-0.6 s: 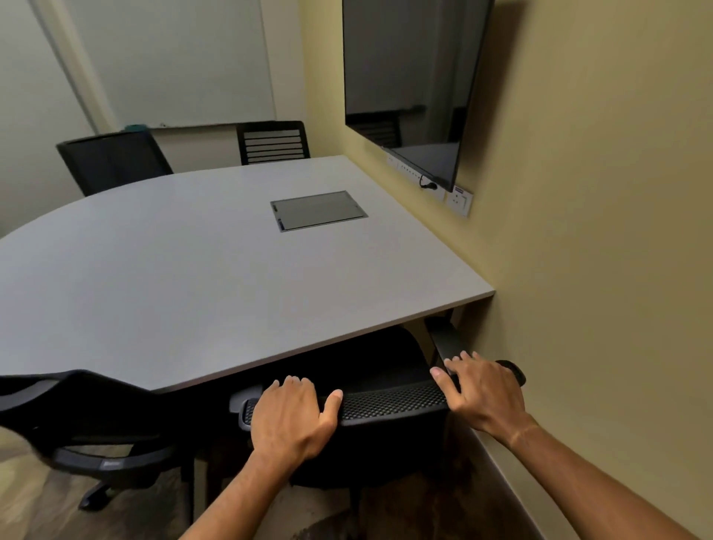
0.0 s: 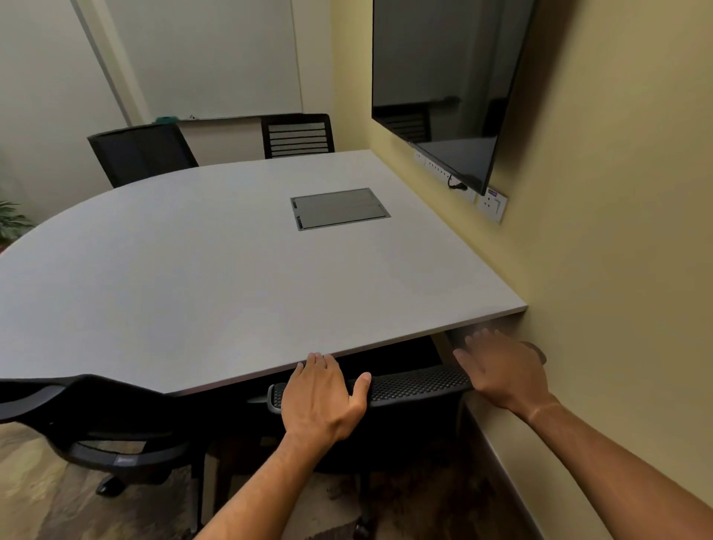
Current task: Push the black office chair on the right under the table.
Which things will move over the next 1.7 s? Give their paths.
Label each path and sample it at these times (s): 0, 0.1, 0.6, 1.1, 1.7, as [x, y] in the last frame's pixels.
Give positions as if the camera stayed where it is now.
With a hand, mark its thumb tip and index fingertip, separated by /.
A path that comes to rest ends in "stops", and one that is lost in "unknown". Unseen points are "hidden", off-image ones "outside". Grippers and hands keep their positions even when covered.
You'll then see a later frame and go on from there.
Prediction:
black mesh-back office chair: [396, 406] [396, 401] [424, 362] [424, 344] [421, 348]
left hand: [365, 369]/[329, 368] [367, 364]/[329, 359] [398, 334]/[346, 322] [391, 314]/[340, 300] [388, 317]/[339, 296]
right hand: [458, 351]/[471, 346] [458, 344]/[469, 336] [468, 312]/[471, 300] [462, 294]/[465, 282] [456, 296]/[461, 273]

